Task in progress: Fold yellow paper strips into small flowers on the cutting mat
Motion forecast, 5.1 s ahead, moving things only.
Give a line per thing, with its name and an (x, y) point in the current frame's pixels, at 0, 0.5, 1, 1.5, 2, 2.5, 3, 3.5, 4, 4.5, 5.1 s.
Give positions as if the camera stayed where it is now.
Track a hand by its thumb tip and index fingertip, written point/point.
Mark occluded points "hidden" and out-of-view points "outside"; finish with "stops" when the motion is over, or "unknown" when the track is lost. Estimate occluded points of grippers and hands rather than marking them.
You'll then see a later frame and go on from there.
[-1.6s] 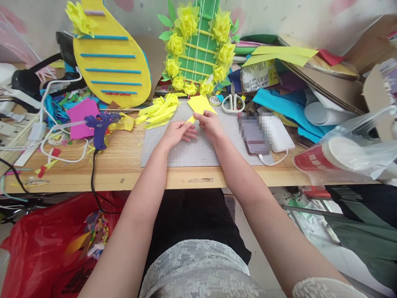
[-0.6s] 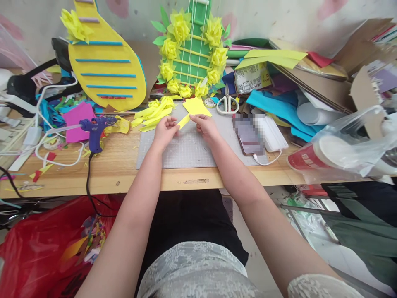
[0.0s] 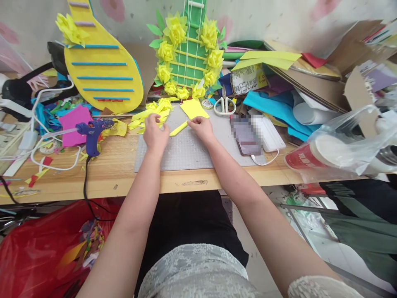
narrow yellow paper strip: hidden hidden hidden hidden hidden (162, 126) (172, 117) (174, 122) (179, 125) hidden hidden
left hand: (163, 128)/(159, 119) (150, 124)/(152, 123) (146, 116)/(148, 113) (172, 118)/(173, 117) (172, 121)/(170, 117) (145, 123)/(146, 121) (168, 123)/(158, 119) (173, 124)/(167, 125) (177, 122)/(178, 125) stops
right hand: (187, 122)/(190, 125) (189, 122)/(190, 123) (183, 121)/(185, 121) (179, 120)/(183, 119) (183, 117)/(190, 118) (189, 117)/(195, 117) (179, 121)/(186, 121) (182, 124)/(190, 118) (184, 124)/(191, 118) (176, 127)/(182, 120) (178, 122)/(185, 118)

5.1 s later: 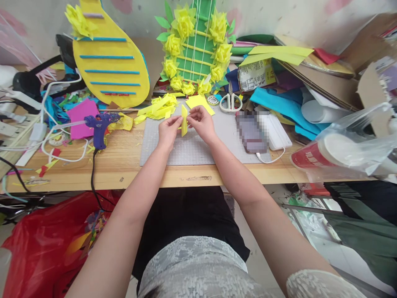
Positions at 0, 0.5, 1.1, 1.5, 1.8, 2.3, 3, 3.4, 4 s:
left hand: (184, 117)/(182, 117) (186, 119)/(181, 120) (187, 127)/(188, 130) (186, 125)/(190, 128) (185, 125)/(188, 130) (186, 127)/(186, 133) (187, 121)/(187, 125) (186, 123)/(187, 126) (187, 125)/(188, 128)
right hand: (184, 117)/(191, 114) (183, 116)/(189, 114) (185, 115)/(191, 113) (184, 115)/(191, 118) (184, 116)/(192, 120) (183, 115)/(192, 119) (182, 117)/(191, 122) (180, 113)/(192, 125) (188, 104)/(193, 117)

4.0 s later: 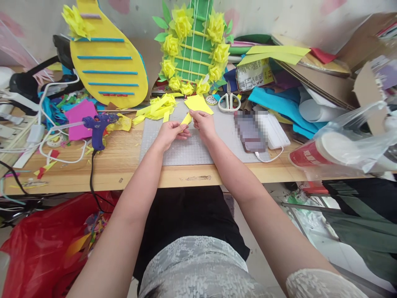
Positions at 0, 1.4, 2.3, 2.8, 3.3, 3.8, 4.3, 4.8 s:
left hand: (186, 125)/(187, 128) (189, 125)/(191, 127) (181, 120)/(182, 124) (175, 115)/(174, 124) (177, 128)/(174, 132) (177, 129)/(174, 129) (165, 124)/(162, 124) (185, 120)/(181, 121)
right hand: (187, 104)/(192, 117) (185, 111)/(193, 118) (187, 110)/(194, 117) (189, 109)/(195, 116) (189, 117)/(191, 121) (190, 121)/(191, 123) (190, 118)/(194, 119) (184, 113)/(189, 119)

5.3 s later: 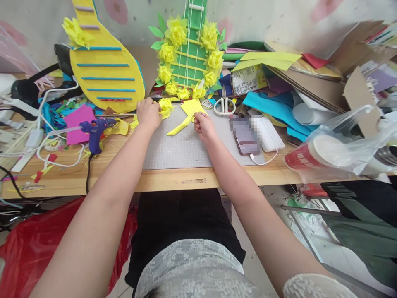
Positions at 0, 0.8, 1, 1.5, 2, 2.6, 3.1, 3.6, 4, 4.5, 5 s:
wide yellow paper piece: hidden (152, 94) (169, 114) (172, 126) (178, 125) hidden hidden hidden hidden hidden hidden
left hand: (161, 113)/(163, 112) (154, 99)/(147, 96) (171, 117)/(162, 112) (178, 122)/(178, 121) (178, 117)/(181, 122) (178, 122)/(180, 121) (179, 121)/(177, 119) (184, 122)/(181, 122) (182, 121)/(185, 127) (184, 128)/(188, 132) (183, 125)/(186, 131)
right hand: (194, 113)/(199, 118) (194, 112)/(199, 118) (191, 112)/(197, 119) (179, 119)/(186, 124) (178, 123)/(182, 124) (180, 120)/(181, 123) (178, 120)/(181, 122) (178, 117)/(181, 119) (181, 113)/(187, 119) (182, 114)/(188, 119) (179, 117)/(189, 122)

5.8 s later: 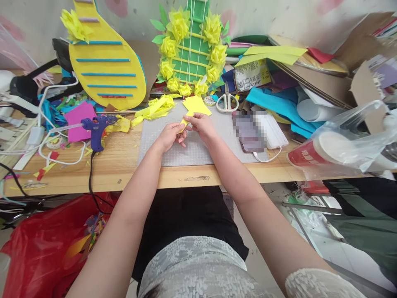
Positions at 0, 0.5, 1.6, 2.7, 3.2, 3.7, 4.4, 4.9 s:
left hand: (186, 125)/(190, 130) (186, 124)/(190, 130) (182, 129)/(179, 124) (181, 114)/(186, 121) (187, 128)/(188, 126) (187, 126)/(186, 127) (189, 123)/(190, 127) (189, 123)/(191, 127)
right hand: (179, 115)/(189, 121) (187, 105)/(196, 116) (197, 101)/(209, 112) (180, 121)/(190, 125) (180, 120)/(188, 124) (182, 116)/(188, 115) (185, 110)/(192, 112) (185, 114)/(188, 109)

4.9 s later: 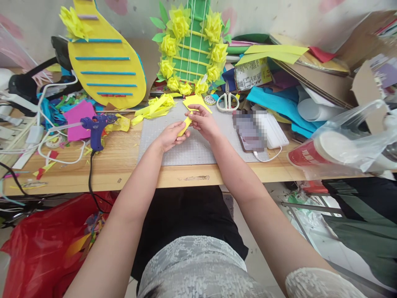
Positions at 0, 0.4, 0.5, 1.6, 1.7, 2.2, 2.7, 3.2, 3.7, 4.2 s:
folded yellow paper strip: (185, 126) (183, 117) (185, 117) (186, 120) (186, 118) (187, 118) (174, 111) (165, 113) (168, 108) (169, 107)
small white tape roll: (210, 99) (210, 99) (210, 99) (210, 99) (210, 99) (210, 99) (210, 99) (207, 99) (198, 94) (191, 111)
left hand: (189, 122)/(191, 126) (186, 119)/(188, 125) (186, 119)/(188, 125) (192, 116)/(191, 117) (195, 117)/(194, 123) (189, 121)/(192, 129) (178, 114)/(180, 122) (169, 112)/(173, 118) (173, 112)/(177, 116) (177, 109)/(179, 119)
right hand: (185, 113)/(188, 108) (183, 113)/(188, 109) (182, 115)/(189, 110) (187, 110)/(197, 107) (186, 111)/(196, 108) (185, 113)/(195, 110) (207, 106)/(206, 107) (211, 102)/(209, 104) (203, 91)/(210, 97) (195, 107)/(200, 115)

